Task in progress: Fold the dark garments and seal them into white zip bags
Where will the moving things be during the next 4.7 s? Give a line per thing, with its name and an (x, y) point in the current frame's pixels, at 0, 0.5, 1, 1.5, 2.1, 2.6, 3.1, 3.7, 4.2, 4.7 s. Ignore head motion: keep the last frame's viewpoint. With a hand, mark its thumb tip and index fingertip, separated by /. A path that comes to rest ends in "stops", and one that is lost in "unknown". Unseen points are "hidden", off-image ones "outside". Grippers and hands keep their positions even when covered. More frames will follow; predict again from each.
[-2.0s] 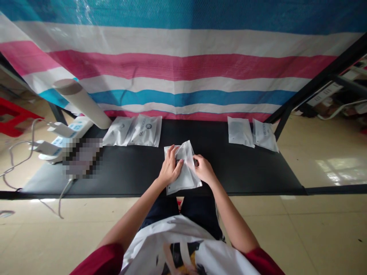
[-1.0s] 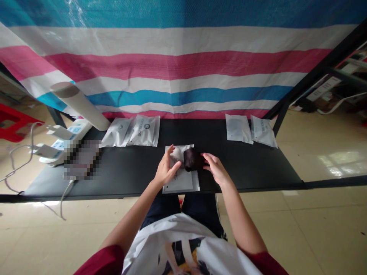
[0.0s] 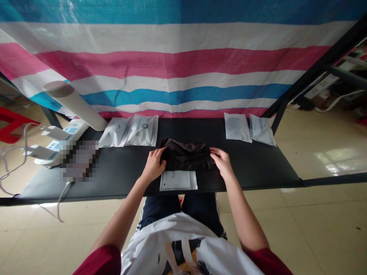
dark brown garment: (186, 155) (186, 164) (181, 164) stops
left hand: (163, 160)/(167, 147) (165, 167)/(163, 166) (148, 169)/(145, 175) (165, 173)/(156, 156) (159, 176)/(149, 156) (151, 172)/(146, 159) (140, 167)/(134, 161) (134, 168)/(129, 164) (132, 168)/(130, 165) (136, 167)/(135, 170)
right hand: (209, 153)/(209, 148) (217, 151)/(212, 150) (201, 163)/(200, 155) (190, 174)/(194, 153) (217, 167)/(222, 151) (267, 156)/(277, 152) (280, 160)/(288, 167) stops

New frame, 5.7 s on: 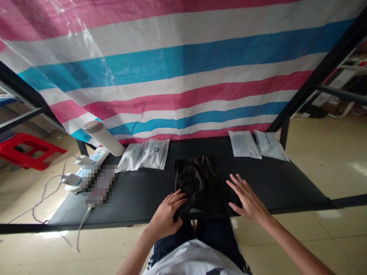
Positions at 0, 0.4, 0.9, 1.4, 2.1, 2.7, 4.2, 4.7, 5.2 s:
dark brown garment: (200, 187) (198, 186) (196, 175) (196, 173) (195, 181) (198, 182) (195, 187) (196, 183) (196, 181)
left hand: (177, 219)/(189, 200) (178, 204)/(181, 196) (176, 182)/(173, 186) (178, 175)/(173, 172) (174, 182)/(175, 184) (177, 190)/(178, 188) (186, 224)/(195, 212) (196, 195)/(194, 181) (193, 185)/(189, 170)
right hand: (231, 203)/(227, 182) (222, 216)/(213, 197) (215, 177)/(216, 180) (211, 174)/(214, 163) (216, 175)/(216, 179) (223, 179)/(220, 185) (192, 168)/(190, 164) (191, 169)/(190, 165) (197, 199)/(194, 188)

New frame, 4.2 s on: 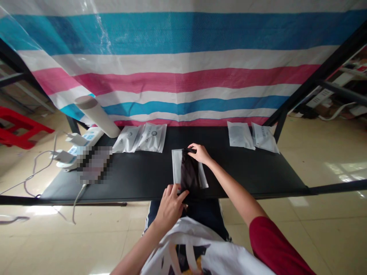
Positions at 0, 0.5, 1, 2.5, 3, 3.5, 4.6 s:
white zip bag: (188, 169) (188, 169) (188, 169) (182, 167) (184, 160) (187, 166) (185, 165)
dark brown garment: (190, 171) (192, 168) (192, 165) (204, 155) (199, 167) (190, 164) hidden
left hand: (180, 202)/(190, 193) (191, 177)/(190, 165) (189, 169)/(185, 155) (201, 175)/(193, 180) (191, 166)/(190, 172) (200, 171)/(198, 178) (200, 181)/(199, 183)
right hand: (188, 154)/(187, 150) (188, 154)/(187, 151) (192, 181)/(190, 171) (204, 156)/(202, 151) (198, 165)/(196, 166) (192, 163)/(197, 170) (200, 179)/(207, 179)

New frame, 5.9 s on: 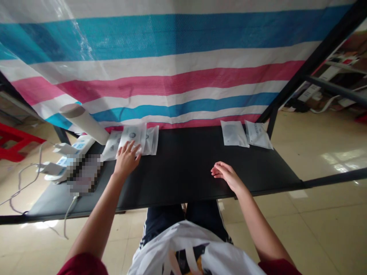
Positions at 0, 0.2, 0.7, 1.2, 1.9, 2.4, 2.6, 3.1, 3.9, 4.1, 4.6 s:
white zip bag: (234, 134) (234, 134) (234, 134) (232, 132) (206, 159) (187, 168) (188, 167) (186, 169) stops
dark brown garment: hidden hidden hidden hidden hidden hidden hidden (185, 166) (185, 165) (187, 166) (211, 160)
left hand: (139, 153)/(141, 145) (140, 156)/(137, 146) (142, 172)/(139, 163) (141, 172)/(138, 163) (171, 187)/(172, 180) (197, 193)/(197, 193) (199, 189)/(198, 190) (199, 189)/(202, 190) (187, 179)/(177, 161) (189, 182)/(179, 162) (191, 182)/(186, 165)
right hand: (214, 165)/(214, 167) (224, 161)/(225, 162) (242, 143)/(240, 145) (246, 143)/(243, 144) (203, 179)/(205, 182) (197, 190)/(201, 196) (200, 186)/(203, 192) (196, 159)/(198, 167) (190, 165)/(190, 163) (188, 164)/(188, 161) (211, 159)/(212, 154)

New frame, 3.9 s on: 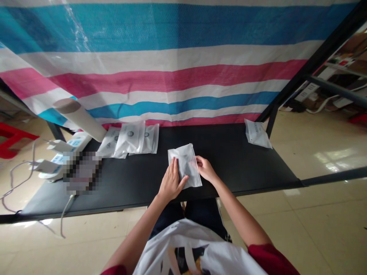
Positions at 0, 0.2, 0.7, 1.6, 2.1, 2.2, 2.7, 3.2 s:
white zip bag: (185, 166) (186, 166) (186, 168) (186, 179) (186, 179) (186, 179) hidden hidden
dark brown garment: (185, 164) (187, 165) (212, 160) (188, 165) (189, 159) (189, 159) (191, 167) (183, 170)
left hand: (187, 178)/(178, 160) (190, 181)/(180, 161) (191, 181)/(187, 164) (168, 172)/(169, 160) (167, 167)/(168, 163) (167, 168)/(168, 167) (186, 168)/(183, 159) (122, 165)/(123, 165)
right hand: (191, 164)/(190, 162) (189, 163)/(189, 160) (212, 158)/(213, 153) (208, 163)/(204, 154) (208, 162)/(208, 160) (210, 161)/(210, 161) (208, 160)/(206, 164) (212, 160)/(211, 164)

